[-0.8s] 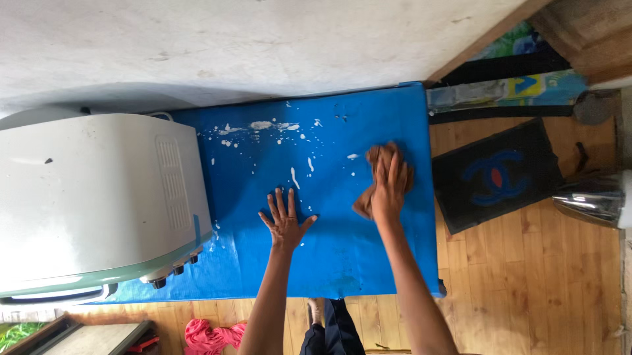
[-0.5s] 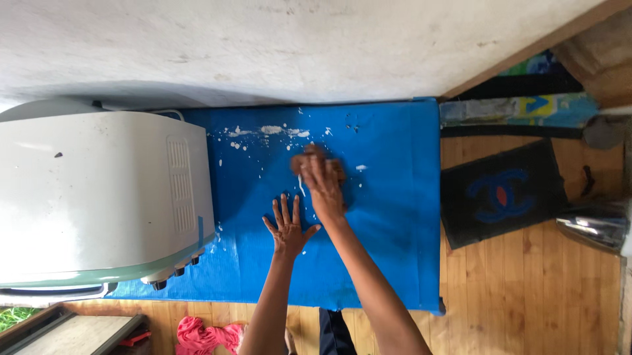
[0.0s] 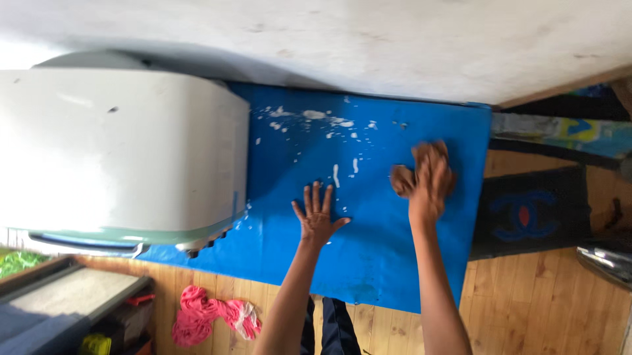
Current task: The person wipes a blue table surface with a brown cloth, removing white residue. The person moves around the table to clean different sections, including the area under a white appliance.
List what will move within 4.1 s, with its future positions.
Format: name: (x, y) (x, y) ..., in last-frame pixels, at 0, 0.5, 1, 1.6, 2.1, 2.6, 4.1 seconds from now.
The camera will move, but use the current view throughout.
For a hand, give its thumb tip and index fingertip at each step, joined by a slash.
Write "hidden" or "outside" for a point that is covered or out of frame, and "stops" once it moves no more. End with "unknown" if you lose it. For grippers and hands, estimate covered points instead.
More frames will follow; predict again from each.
brown cloth: (423, 172) (369, 165) (276, 160) (408, 241) (454, 148) (461, 143) (275, 259)
left hand: (351, 220)/(328, 187) (317, 222)/(298, 197) (288, 234)/(271, 213) (374, 242)/(359, 209) (406, 232)/(391, 189) (406, 234)/(392, 189) (251, 290)/(228, 277)
right hand: (417, 175)/(424, 158) (363, 172)/(359, 146) (284, 175)/(267, 163) (406, 253)/(409, 231) (458, 150)/(456, 127) (466, 146)/(473, 124) (286, 276)/(265, 265)

